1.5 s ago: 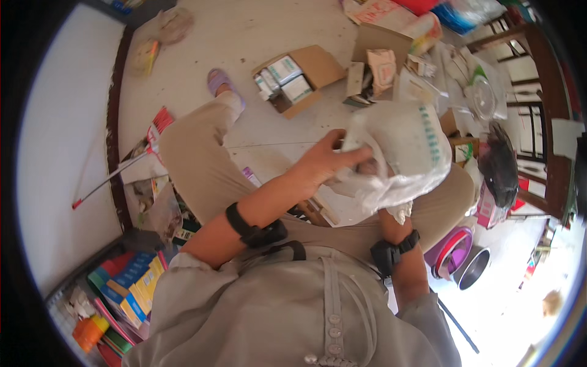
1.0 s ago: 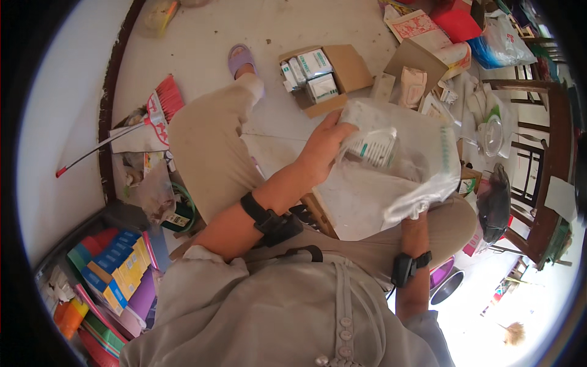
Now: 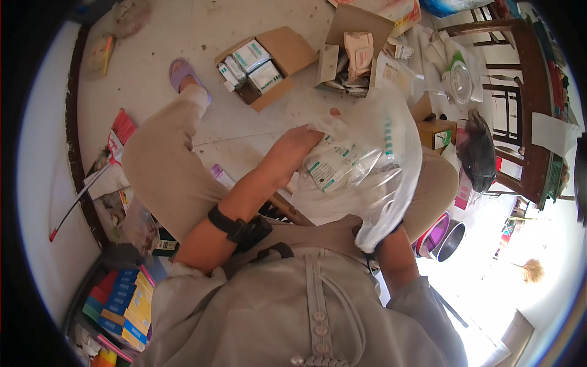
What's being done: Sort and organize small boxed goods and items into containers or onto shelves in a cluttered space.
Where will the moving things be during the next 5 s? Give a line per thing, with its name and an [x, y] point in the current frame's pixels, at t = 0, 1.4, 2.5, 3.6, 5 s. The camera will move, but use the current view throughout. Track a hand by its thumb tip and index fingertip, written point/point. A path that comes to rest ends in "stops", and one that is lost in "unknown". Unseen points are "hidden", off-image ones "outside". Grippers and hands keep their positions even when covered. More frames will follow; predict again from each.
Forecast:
translucent plastic bag: [378, 165] [385, 135] [391, 115] [330, 82] [356, 85]
wrapped white Siemens socket: [335, 162] [333, 122] [304, 109] [319, 133] [297, 100]
wrapped white Siemens socket: [383, 139] [384, 128] hidden [336, 76] [390, 89]
crumpled white wipe: hidden [390, 181] [390, 149] [323, 115] [374, 109]
left hand: [320, 130]/[329, 136] [329, 139]/[322, 112] [300, 111]/[281, 83] [324, 142]/[314, 115] [297, 113]/[319, 118]
right hand: [355, 196]/[359, 179] [373, 185]/[368, 166] [411, 131]/[398, 117] [354, 96]/[360, 91] [394, 106]/[386, 95]

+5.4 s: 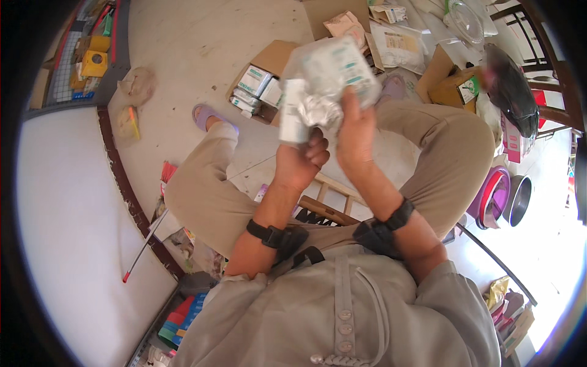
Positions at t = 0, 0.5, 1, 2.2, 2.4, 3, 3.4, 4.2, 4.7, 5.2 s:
translucent plastic bag: [326, 78] [351, 78] [387, 66] [374, 85] [379, 86] [374, 88] [373, 89] [377, 93] [381, 89] [325, 86]
wrapped white Siemens socket: [294, 112] [226, 111] [253, 104] [260, 111] [261, 111] [261, 113] [262, 107] stops
wrapped white Siemens socket: [341, 72] [381, 73] [416, 61] [404, 66] [409, 68] [402, 67] [401, 68] [402, 73] [403, 72] [345, 64]
crumpled white wipe: [319, 108] [379, 113] [438, 105] [436, 123] [439, 125] [433, 125] [433, 126] [430, 125] [426, 120] [352, 114]
left hand: [297, 124]/[314, 121] [232, 120]/[249, 113] [245, 110]/[239, 99] [242, 115]/[250, 105] [240, 113]/[248, 105] [261, 122]/[263, 111] [265, 118]/[266, 112] [253, 96]/[239, 91] [259, 88]/[243, 84] [296, 65]/[302, 64]
right hand: [353, 89]/[348, 85] [384, 93]/[375, 84] [411, 102]/[414, 87] [436, 101]/[411, 91] [436, 102]/[413, 92] [432, 102]/[410, 93] [428, 99]/[408, 92] [422, 99]/[404, 95] [419, 98]/[402, 95] [365, 78]/[355, 80]

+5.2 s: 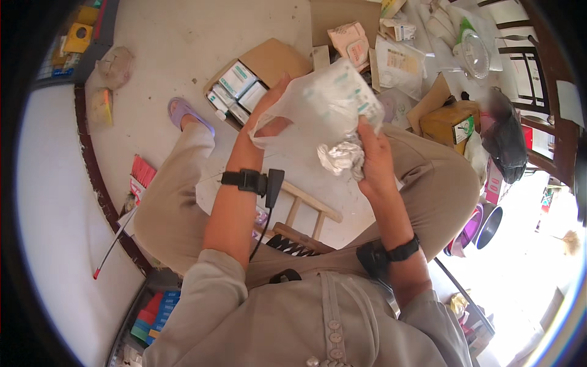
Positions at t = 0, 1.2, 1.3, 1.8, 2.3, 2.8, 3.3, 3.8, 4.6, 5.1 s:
translucent plastic bag: [316, 115] [307, 183] [309, 190] [337, 154] [338, 154] [323, 179] [318, 140] [362, 129] [310, 181] [310, 181]
wrapped white Siemens socket: [344, 96] [314, 144] [317, 142] [329, 130] [318, 131] [305, 154] [258, 119] [243, 106] [257, 120] [309, 114]
crumpled white wipe: [342, 156] [352, 186] [351, 187] [359, 171] [357, 167] [348, 182] [360, 155] [383, 170] [325, 176] [339, 147]
left hand: [287, 83]/[293, 80] [288, 151]/[292, 126] [293, 158]/[300, 140] [315, 174]/[315, 166] [302, 169]/[304, 158] [301, 163]/[311, 149] [244, 111]/[248, 102] [213, 101]/[230, 98] [234, 112]/[245, 104] [256, 126]/[248, 118]
right hand: [365, 119]/[351, 115] [330, 145]/[311, 149] [331, 147]/[313, 148] [350, 135]/[330, 135] [354, 130]/[330, 135] [336, 149]/[323, 148] [360, 132]/[351, 131] [378, 137]/[362, 135] [321, 143]/[330, 131] [316, 119]/[321, 114]

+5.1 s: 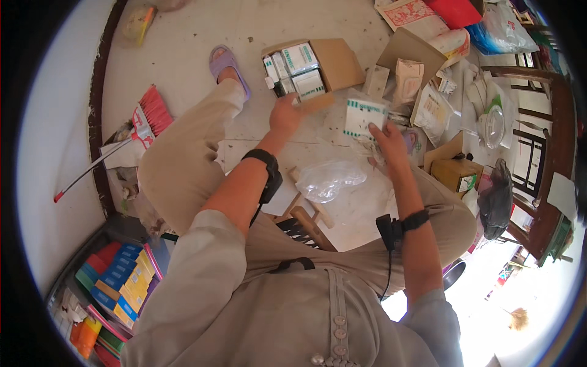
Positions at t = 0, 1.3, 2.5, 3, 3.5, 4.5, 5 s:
wrapped white Siemens socket: [365, 119] [304, 87] [304, 84] [304, 84] hidden hidden hidden
crumpled white wipe: [377, 158] [320, 108] [335, 96] [324, 101] [316, 102] [347, 92] [338, 88]
left hand: [303, 107]/[296, 97] [294, 107]/[293, 81] [269, 101]/[272, 105] [279, 94]/[263, 89] [285, 86]/[282, 82] [293, 82]/[287, 76] [294, 78]/[283, 75]
right hand: [370, 126]/[371, 123] [323, 94]/[322, 83] [343, 86]/[339, 83] [333, 89]/[334, 80] [306, 80]/[311, 64] [329, 66]/[338, 65] [312, 69]/[332, 54]

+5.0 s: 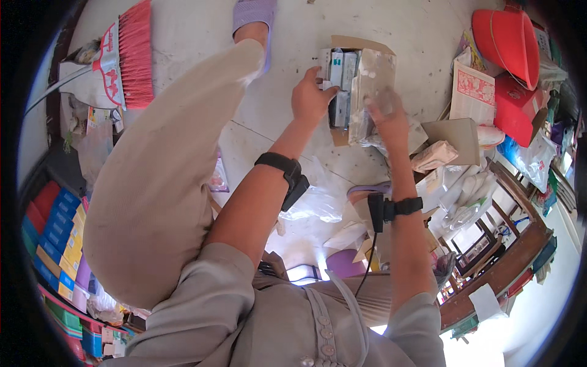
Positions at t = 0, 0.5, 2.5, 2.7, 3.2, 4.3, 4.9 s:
crumpled white wipe: [376, 138] [361, 128] [385, 111] [364, 106] [359, 108] [332, 57] [385, 88]
left hand: [334, 88]/[322, 72] [325, 83]/[320, 72] [336, 81]/[319, 61] [330, 82]/[322, 68] [331, 86]/[335, 90] [325, 88]/[327, 97] [333, 89]/[332, 101]
right hand: [366, 100]/[393, 90] [344, 104]/[381, 84] [397, 98]/[407, 98] [359, 96]/[382, 85] [332, 114]/[342, 93] [336, 85]/[331, 70] [380, 104]/[382, 94]

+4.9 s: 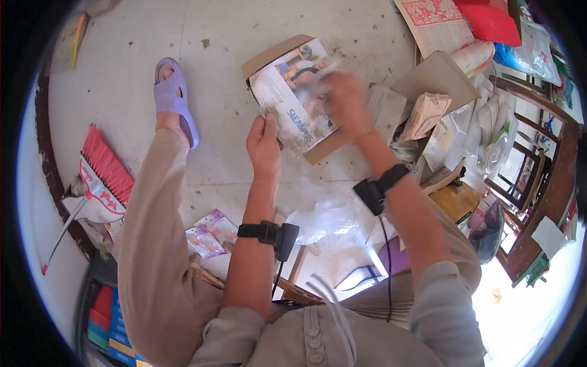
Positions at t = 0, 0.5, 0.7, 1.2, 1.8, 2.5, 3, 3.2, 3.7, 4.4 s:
crumpled white wipe: [323, 78] [346, 87] [347, 90] [308, 95] [261, 78] [305, 79] [310, 138] [379, 120] [284, 198] [293, 101]
Siemens cardboard box: [295, 96] [297, 95] [294, 100] [297, 94] [302, 99] [295, 96] [300, 93] [305, 92] [300, 97] [281, 90]
left hand: [268, 116]/[274, 128] [268, 117]/[275, 125] [268, 116]/[274, 127] [266, 117]/[275, 120] [269, 113]/[278, 111] [268, 115]/[278, 115] [266, 112]/[274, 110] [266, 111]/[274, 110] [264, 111]/[272, 107] [273, 119]/[261, 104]
right hand: [327, 98]/[323, 87] [344, 114]/[340, 103] [342, 117]/[343, 105] [314, 120]/[310, 107] [278, 88]/[272, 77] [315, 112]/[313, 97] [327, 159]/[320, 150] [370, 130]/[369, 122] [302, 191]/[296, 184] [304, 121]/[308, 113]

